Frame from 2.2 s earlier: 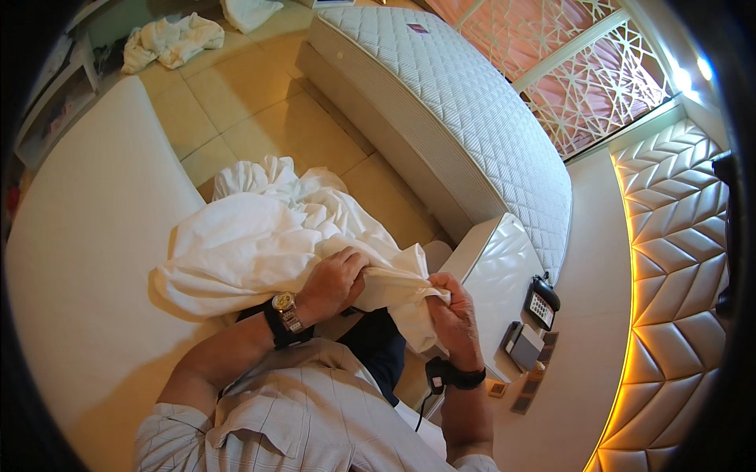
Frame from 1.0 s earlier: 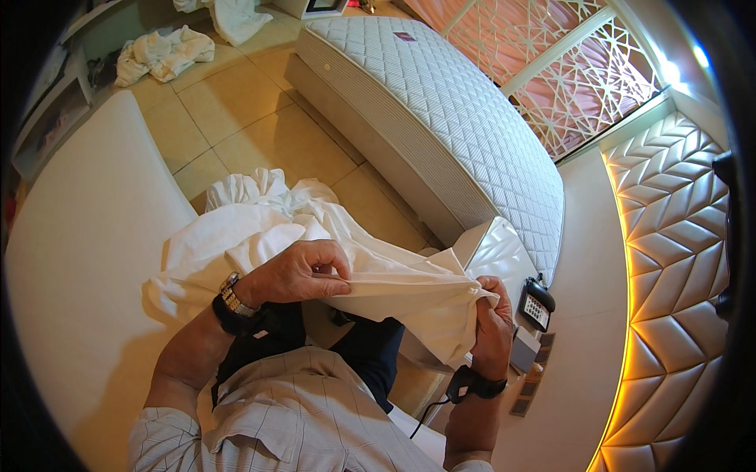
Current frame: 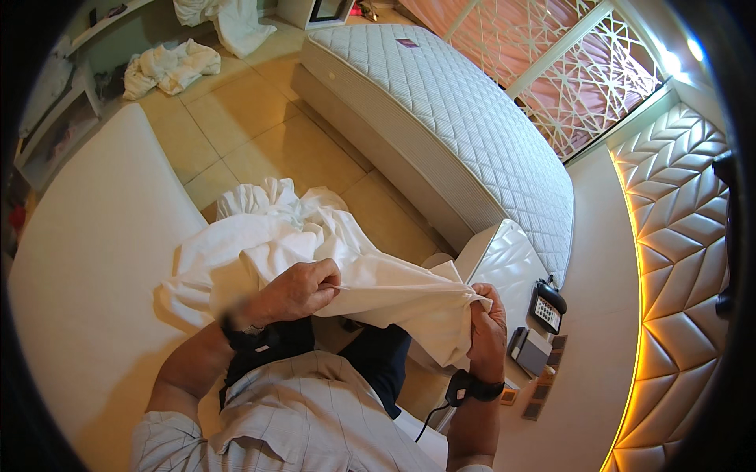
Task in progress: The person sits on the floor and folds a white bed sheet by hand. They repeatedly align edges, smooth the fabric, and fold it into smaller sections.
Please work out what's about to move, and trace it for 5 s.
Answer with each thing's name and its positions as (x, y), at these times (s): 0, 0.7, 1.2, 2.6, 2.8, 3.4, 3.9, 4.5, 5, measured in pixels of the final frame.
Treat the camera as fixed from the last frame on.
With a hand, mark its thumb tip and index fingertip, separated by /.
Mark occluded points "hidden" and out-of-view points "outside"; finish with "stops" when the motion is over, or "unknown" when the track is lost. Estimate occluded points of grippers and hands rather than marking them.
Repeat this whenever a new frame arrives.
white bed sheet: (313, 251) (317, 249) (288, 254) (302, 254) (304, 255) (312, 253) (313, 256) (305, 254) (305, 255)
left hand: (337, 293)/(331, 285) (337, 271)/(327, 272) (367, 318)/(365, 314) (305, 285)/(297, 288) (309, 284)/(301, 290) (315, 280)/(317, 266) (293, 270)/(302, 252) (299, 279)/(298, 271) (295, 283)/(290, 276)
right hand: (474, 296)/(473, 292) (449, 308)/(453, 300) (376, 340)/(374, 327) (428, 318)/(427, 315) (424, 323)/(424, 318) (438, 309)/(435, 307) stops

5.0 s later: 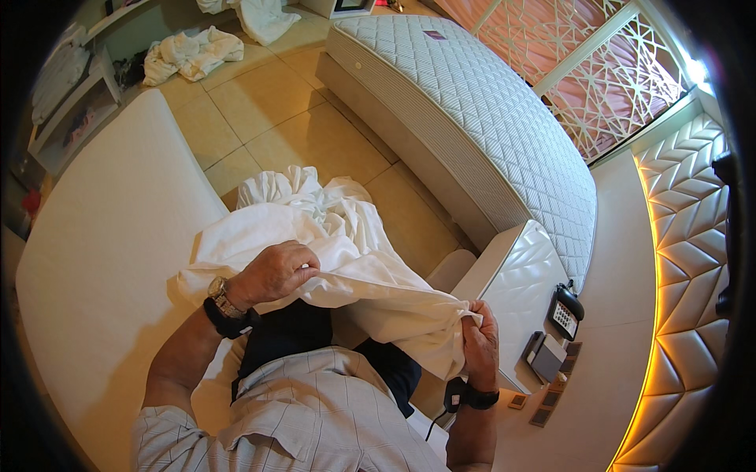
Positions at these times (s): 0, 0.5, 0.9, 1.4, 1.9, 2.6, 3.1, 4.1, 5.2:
left hand: (317, 276)/(313, 269) (325, 298)/(323, 283) (322, 297)/(318, 287) (323, 303)/(322, 294) (319, 304)/(318, 297) (320, 298)/(319, 288) (343, 307)/(337, 301) stops

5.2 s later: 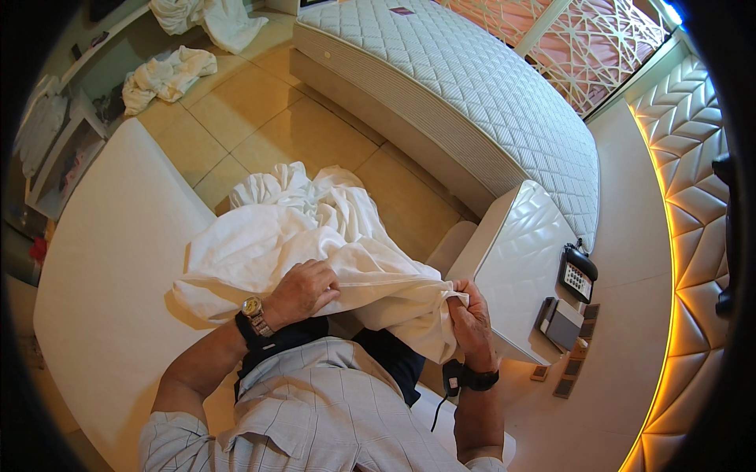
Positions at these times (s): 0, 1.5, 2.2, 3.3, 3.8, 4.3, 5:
white bed sheet: (317, 250) (310, 249) (280, 240) (277, 258) (284, 250) (290, 249) (304, 253)
left hand: (336, 296)/(329, 290) (331, 296)/(328, 290) (360, 304)/(359, 294) (233, 306)/(235, 300) (272, 263)/(273, 267) (358, 318)/(356, 314) (278, 273)/(274, 265)
right hand: (449, 294)/(446, 292) (450, 291)/(448, 290) (367, 323)/(362, 295) (390, 312)/(389, 299) (380, 309)/(384, 306) (364, 323)/(364, 309) (392, 291)/(388, 288)

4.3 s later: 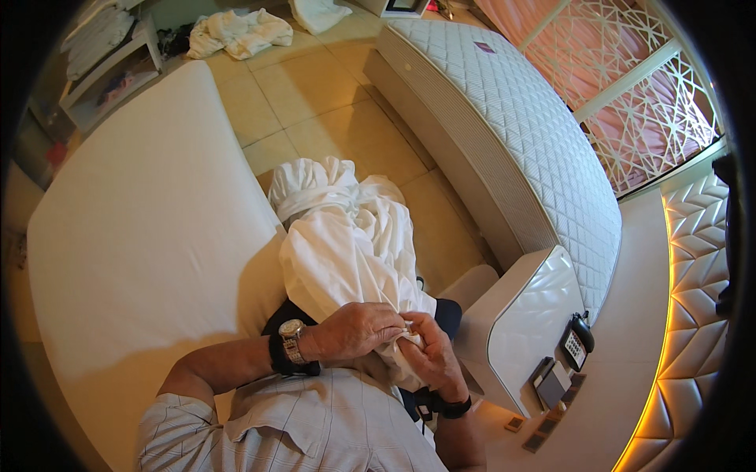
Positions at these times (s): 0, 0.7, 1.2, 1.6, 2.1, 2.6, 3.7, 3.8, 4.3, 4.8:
white bed sheet: (348, 250) (358, 257) (360, 259) (365, 255) (365, 251) (363, 252) (373, 249) (364, 246) (358, 245) (356, 247)
left hand: (398, 334)/(396, 330) (320, 268)/(319, 259) (321, 246)/(332, 231) (336, 201)/(340, 203) (344, 232)/(351, 223) (336, 216)/(338, 212) (370, 264)/(366, 266) (383, 286)/(380, 288) (391, 321)/(389, 316) (376, 301)/(384, 291)
right hand: (399, 340)/(403, 327) (432, 316)/(429, 313) (444, 316)/(440, 313) (447, 325)/(442, 324) (446, 328)/(443, 326) (447, 327)/(443, 324) (423, 328)/(427, 319) (412, 329)/(416, 319) (385, 331)/(398, 301) (422, 323)/(423, 317)

